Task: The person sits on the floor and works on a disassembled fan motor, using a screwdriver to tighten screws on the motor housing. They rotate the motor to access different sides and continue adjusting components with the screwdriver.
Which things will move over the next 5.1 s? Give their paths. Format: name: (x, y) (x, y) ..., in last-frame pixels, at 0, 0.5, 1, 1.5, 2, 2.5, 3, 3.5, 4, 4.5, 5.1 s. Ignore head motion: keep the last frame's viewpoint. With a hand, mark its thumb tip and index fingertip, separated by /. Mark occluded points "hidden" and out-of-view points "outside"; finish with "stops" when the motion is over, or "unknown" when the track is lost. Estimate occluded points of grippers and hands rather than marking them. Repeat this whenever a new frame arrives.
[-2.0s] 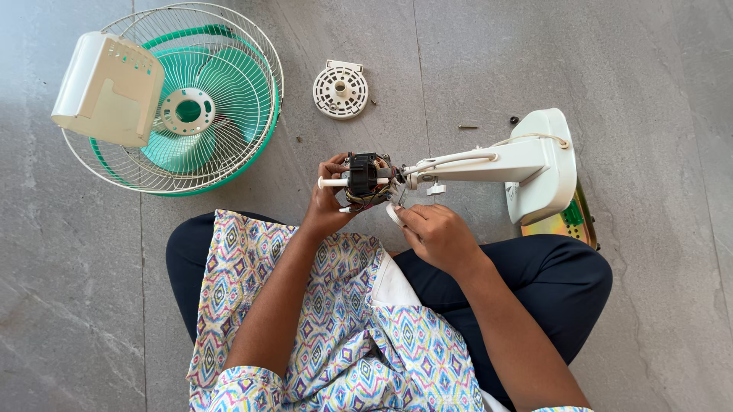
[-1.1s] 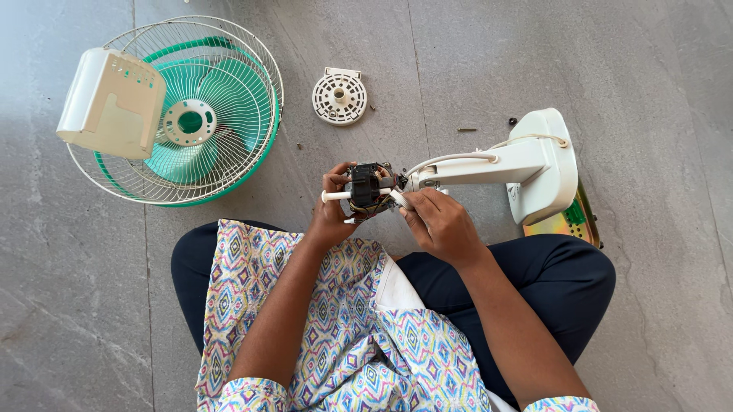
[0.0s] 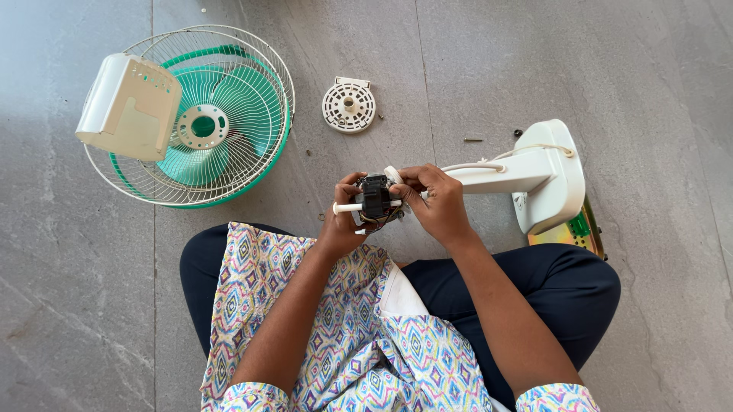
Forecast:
left hand: (385, 221)/(361, 189) (386, 220)/(360, 172) stops
right hand: (392, 189)/(399, 177) (394, 193)/(401, 185) (390, 191)/(397, 186) (387, 190)/(396, 182) (409, 186)/(407, 176) (432, 178)/(433, 167) (391, 198)/(407, 161) (374, 228)/(386, 168) (394, 204)/(406, 150) (428, 182)/(432, 164) (471, 218)/(469, 208)

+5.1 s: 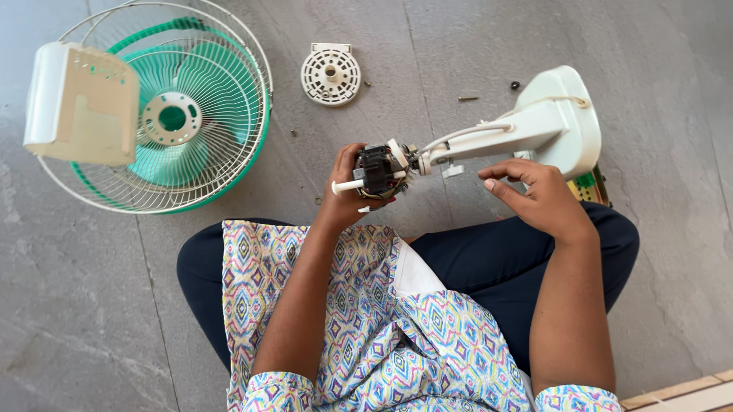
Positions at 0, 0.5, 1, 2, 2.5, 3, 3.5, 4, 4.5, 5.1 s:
fan motor on white stand: (379, 171) (379, 169) (379, 165) (383, 167) (387, 170) (382, 156) (382, 158) (373, 150) (372, 141) (359, 130)
left hand: (393, 199)/(365, 144) (391, 203)/(366, 140) (387, 195)/(373, 138) (395, 199)/(369, 139) (399, 201)/(374, 143) (394, 192)/(368, 131) (395, 190)/(380, 140) (380, 182)/(375, 149) (375, 170)/(371, 127) (361, 153)/(358, 122)
right hand: (488, 186)/(484, 175) (510, 197)/(509, 188) (518, 193)/(526, 189) (388, 229)/(385, 228) (493, 215)/(498, 202) (610, 251)/(628, 240) (609, 230)/(602, 220) (564, 217)/(604, 195) (539, 233)/(575, 207) (548, 233)/(558, 216)

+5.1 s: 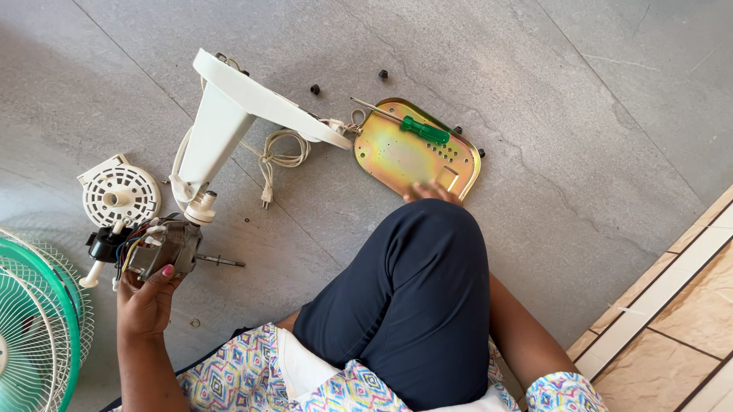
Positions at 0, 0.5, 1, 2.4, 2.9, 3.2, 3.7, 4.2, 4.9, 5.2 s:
fan motor on white stand: (155, 248) (157, 243) (160, 232) (179, 231) (182, 227) (179, 230) (180, 230) (163, 238) (159, 250) (161, 256)
left hand: (170, 269)/(152, 239) (169, 263)/(156, 229) (168, 252)/(149, 227) (189, 253)/(172, 227) (188, 251)/(169, 228) (186, 251)/(168, 227) (187, 252)/(168, 226) (183, 255)/(158, 227) (200, 263)/(121, 244) (201, 265)/(115, 250)
right hand: (406, 221)/(404, 199) (382, 246)/(379, 226) (374, 239)/(373, 223) (287, 143)/(290, 145) (274, 139)/(272, 140) (241, 186)/(234, 177) (245, 214)/(249, 214) (250, 213)/(250, 211) (260, 216)/(255, 218) (230, 249)/(229, 243)

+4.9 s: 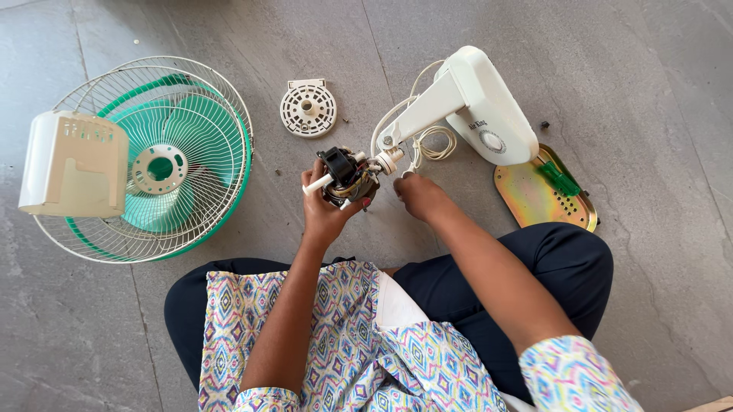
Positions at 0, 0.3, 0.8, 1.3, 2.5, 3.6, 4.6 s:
fan motor on white stand: (346, 176) (347, 181) (356, 205) (360, 214) (354, 189) stops
small metal pin: hidden (409, 199) (394, 200) hidden (399, 201) (394, 189) (386, 198)
left hand: (368, 202)/(322, 156) (367, 204)/(323, 159) (378, 228)/(331, 187) (378, 238)/(336, 196) (372, 212)/(330, 167) (370, 215)/(330, 167) (373, 219)/(329, 170)
right hand: (407, 193)/(402, 192) (407, 203)/(409, 198) (398, 198)/(398, 194) (406, 211)/(403, 205) (391, 203)/(391, 203) (393, 190)/(394, 191) (387, 201)/(389, 199)

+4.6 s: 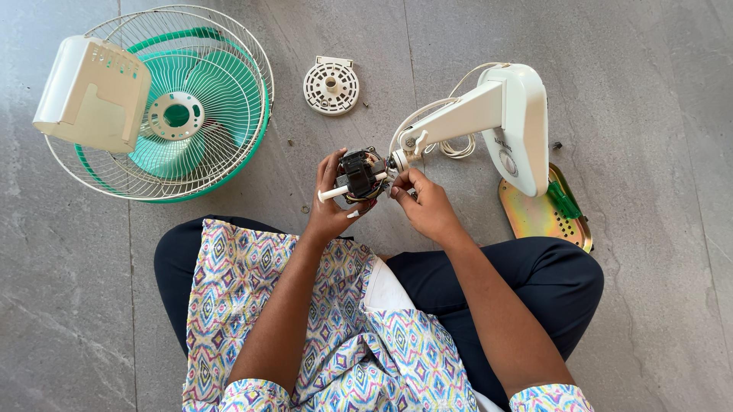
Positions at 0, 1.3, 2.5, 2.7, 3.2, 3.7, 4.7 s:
small metal pin: (393, 187) hidden hidden hidden (397, 172) (409, 186) (406, 201)
left hand: (376, 205)/(344, 148) (388, 193)/(343, 149) stops
right hand: (393, 190)/(395, 189) (385, 202)/(385, 194) (401, 213)/(403, 204) (404, 202)/(399, 196) (398, 175)/(404, 165) (408, 180)/(413, 174) (410, 193)/(411, 189)

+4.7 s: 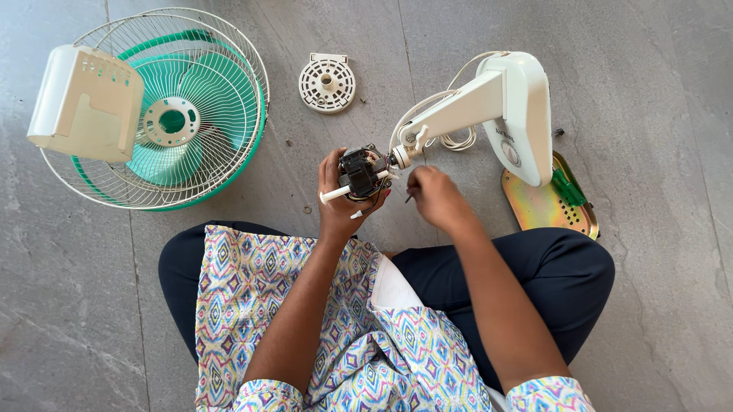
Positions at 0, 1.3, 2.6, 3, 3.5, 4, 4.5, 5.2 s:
small metal pin: (409, 198) (395, 190) (395, 180) (393, 180) hidden hidden hidden hidden
right hand: (413, 190)/(413, 186) (394, 186)/(406, 179) (399, 182)/(403, 174) (397, 184)/(401, 176) (392, 191)/(389, 179) stops

